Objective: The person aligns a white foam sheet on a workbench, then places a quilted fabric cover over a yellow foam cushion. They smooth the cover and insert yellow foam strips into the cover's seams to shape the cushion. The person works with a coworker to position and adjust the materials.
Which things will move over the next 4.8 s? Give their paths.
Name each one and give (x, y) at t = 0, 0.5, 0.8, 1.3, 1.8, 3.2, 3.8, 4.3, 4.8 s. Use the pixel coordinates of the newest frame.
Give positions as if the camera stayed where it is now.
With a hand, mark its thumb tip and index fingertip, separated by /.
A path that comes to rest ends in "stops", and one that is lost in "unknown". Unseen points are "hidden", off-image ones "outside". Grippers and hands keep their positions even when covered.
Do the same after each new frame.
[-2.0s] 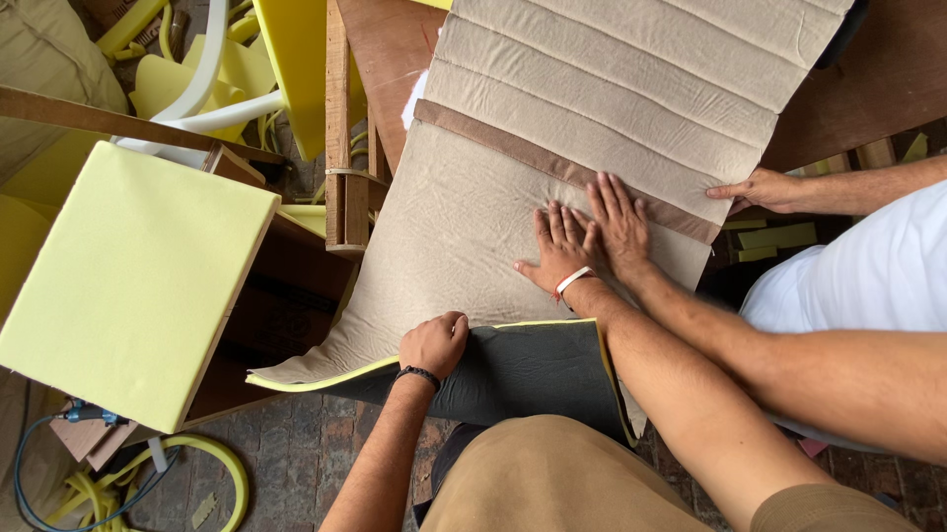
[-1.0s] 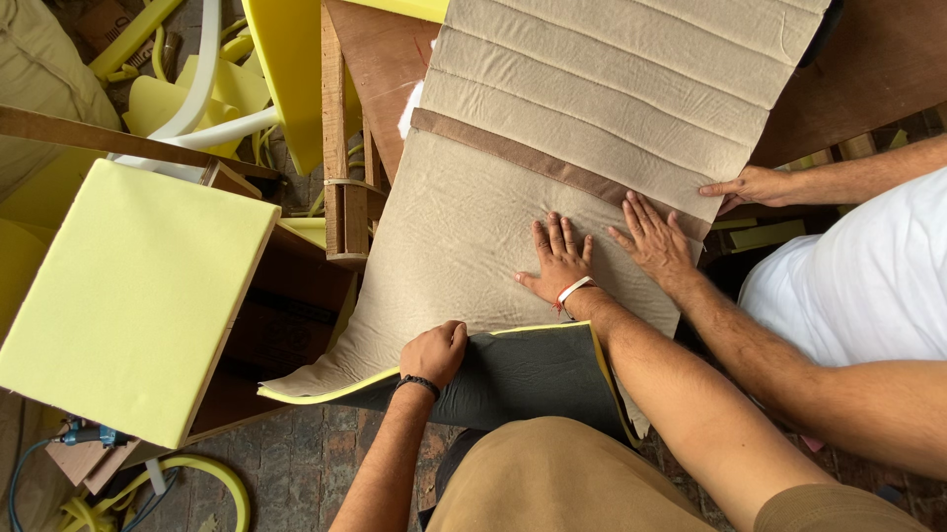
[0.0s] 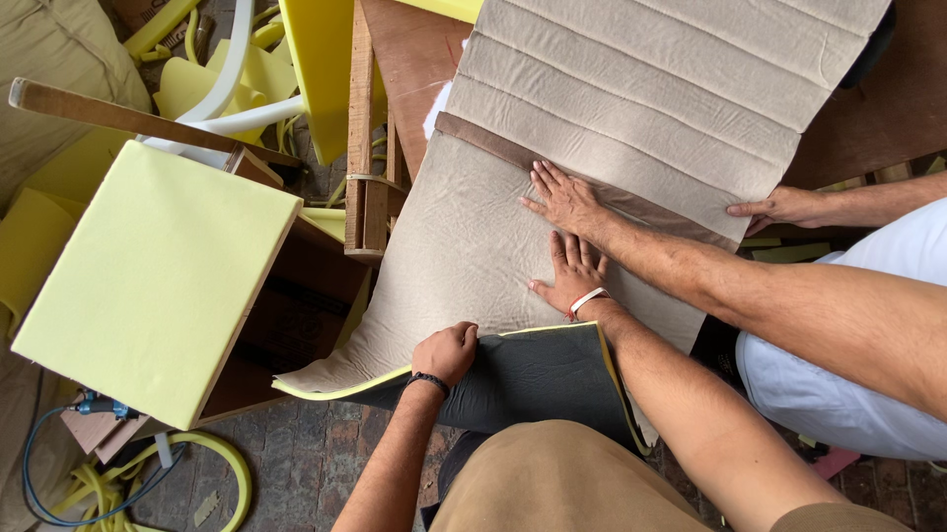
beige quilted fabric cover with black backing: (584, 166) (580, 167) (579, 168) (577, 175) (578, 169) (482, 152) hidden outside outside
left hand: (473, 328)/(473, 330) (473, 327)/(473, 329) (470, 326)/(471, 329) (483, 345)/(481, 316) (471, 388)/(468, 359) (315, 416)/(303, 406) outside outside outside
right hand: (530, 286)/(555, 230) (529, 285)/(553, 230) (530, 286)/(554, 233) (553, 278)/(575, 231) (622, 241)/(668, 214) unknown

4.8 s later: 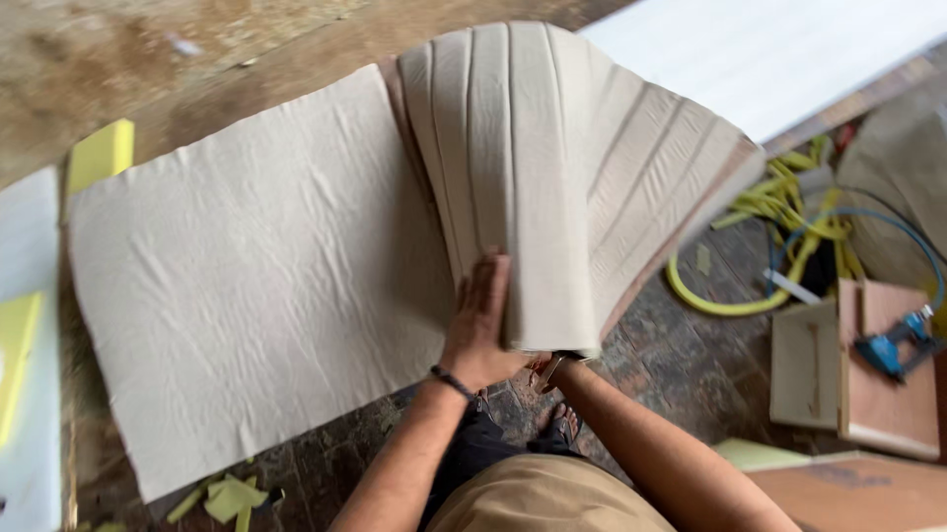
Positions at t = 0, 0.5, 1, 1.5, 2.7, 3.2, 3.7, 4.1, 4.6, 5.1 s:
beige quilted fabric cover with black backing: (473, 214) (477, 212) (515, 199) (494, 156) (599, 115) (586, 104) (609, 118) (611, 100) (584, 100) (572, 99)
left hand: (529, 341)/(490, 261) (437, 276)/(458, 254) (489, 310)/(513, 266) (564, 293)/(561, 236) (568, 211)/(512, 187) (688, 149)/(650, 108) (648, 170)/(615, 125) (660, 160)/(625, 142) (689, 144)/(639, 142) (679, 136)/(629, 133)
right hand: (535, 289)/(518, 280) (638, 321)/(591, 304) (798, 134)/(811, 113) (663, 15)/outside outside (795, 121)/(788, 111) outside outside outside (702, 76)/(671, 46)

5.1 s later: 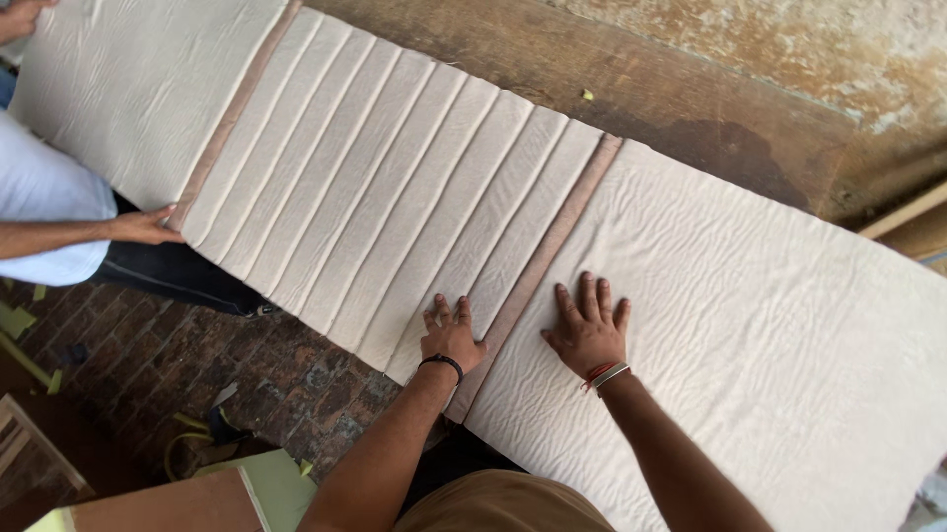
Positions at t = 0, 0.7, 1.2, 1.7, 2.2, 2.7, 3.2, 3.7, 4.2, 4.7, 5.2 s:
beige quilted fabric cover with black backing: (422, 214) (443, 251) (431, 248) (428, 247) (435, 250) (439, 239) (418, 224) (447, 242) (438, 240) (447, 240) (448, 248)
left hand: (483, 346)/(461, 296) (532, 365)/(557, 327) (526, 390)/(548, 356) (507, 454)/(528, 406) (513, 441)/(530, 396) (519, 431)/(534, 386) (454, 328)/(454, 283) (494, 393)/(521, 349) (508, 394)/(539, 357) stops
right hand: (545, 332)/(565, 282) (539, 377)/(563, 336) (561, 249)/(599, 218) (572, 220)/(606, 212) (574, 206)/(606, 239) (507, 335)/(553, 297) (519, 331)/(567, 295) (527, 345)/(571, 305) (519, 420)/(554, 382) (538, 436)/(571, 413) outside

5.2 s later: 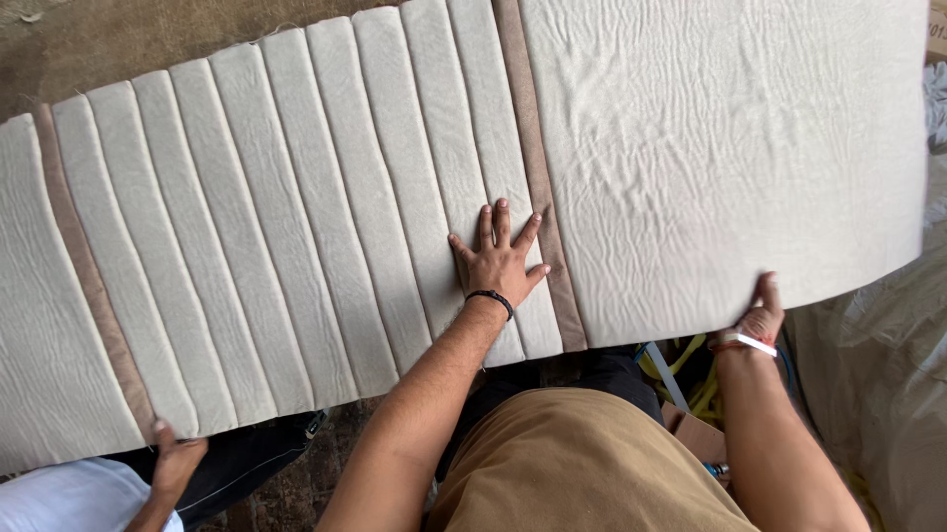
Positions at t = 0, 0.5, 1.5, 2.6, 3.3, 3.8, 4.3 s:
beige quilted fabric cover with black backing: (377, 207) (378, 210) (378, 216) (369, 214) (349, 216) (375, 204) (368, 221)
left hand: (545, 269)/(535, 216) (546, 269)/(534, 216) (551, 211)/(534, 168) (493, 202)/(467, 170) (522, 213)/(509, 173) (547, 211)/(520, 169) (551, 235)/(530, 200)
right hand: (776, 264)/(747, 262) (743, 257)/(796, 273) (552, 237)/(560, 194) unknown

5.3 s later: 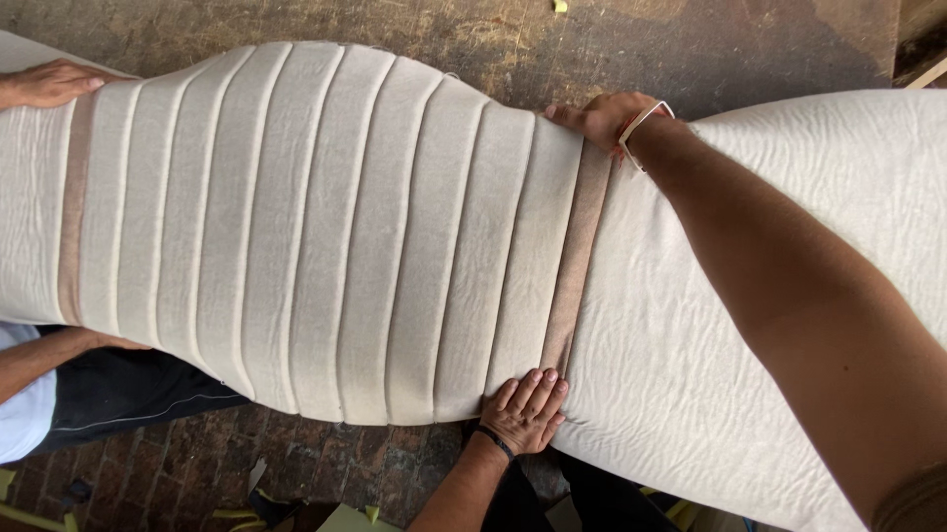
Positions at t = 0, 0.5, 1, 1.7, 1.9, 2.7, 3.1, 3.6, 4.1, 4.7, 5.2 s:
beige quilted fabric cover with black backing: (377, 236) (363, 237) (356, 209) (377, 208) (387, 214) (410, 219) (393, 210) (391, 194) (403, 222) (132, 137) (237, 178)
left hand: (561, 416)/(565, 380) (571, 405)/(574, 369) (579, 389)/(583, 348) (532, 382)/(551, 338) (501, 370)/(524, 328) (504, 382)/(518, 329) (496, 368)/(496, 315) (476, 388)/(477, 344) (502, 397)/(507, 359) (301, 298)/(289, 263) (342, 351)/(348, 361)
right hand: (545, 111)/(580, 131) (546, 101)/(585, 123) (565, 87)/(591, 67) (523, 315)/(561, 257) (530, 344)/(563, 287) (544, 346)/(559, 295) (567, 350)/(560, 334) (769, 429)/(746, 415) (877, 422)/(916, 392) (204, 384)/(187, 301) (431, 315)/(464, 272)

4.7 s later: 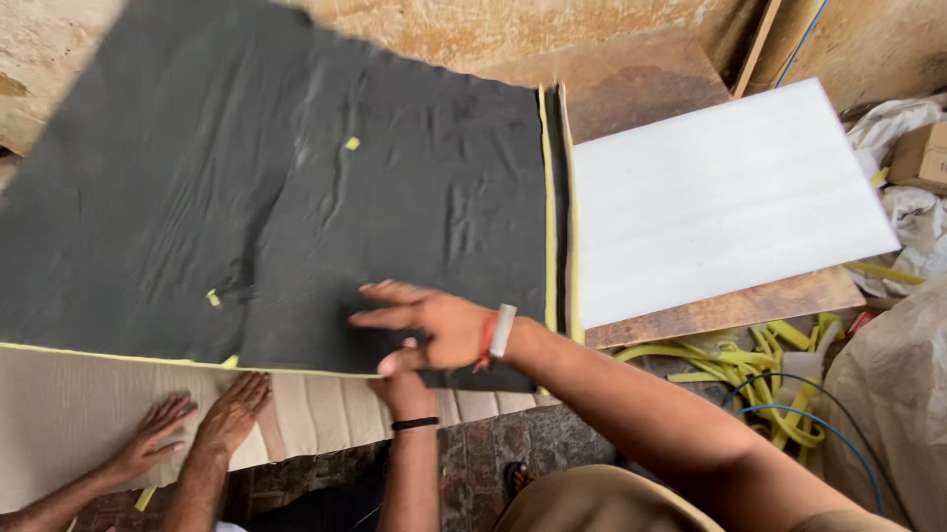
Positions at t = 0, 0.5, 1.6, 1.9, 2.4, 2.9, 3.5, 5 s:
beige quilted fabric cover with black backing: (311, 236) (332, 289) (360, 294) (373, 292) (377, 295) (377, 287) (335, 284) (378, 287)
left hand: (412, 340)/(392, 324) (440, 406)/(445, 419) (540, 296)/(505, 279) (540, 296)/(518, 293) (531, 290)/(507, 306) (518, 282)/(511, 297) (444, 297)/(445, 315) (533, 313)/(526, 277)
right hand: (399, 360)/(374, 309) (504, 333)/(515, 291) (544, 282)/(547, 291) (555, 283)/(548, 289) (548, 282)/(546, 294) (542, 281)/(536, 290) (479, 290)/(487, 272) (548, 303)/(539, 266)

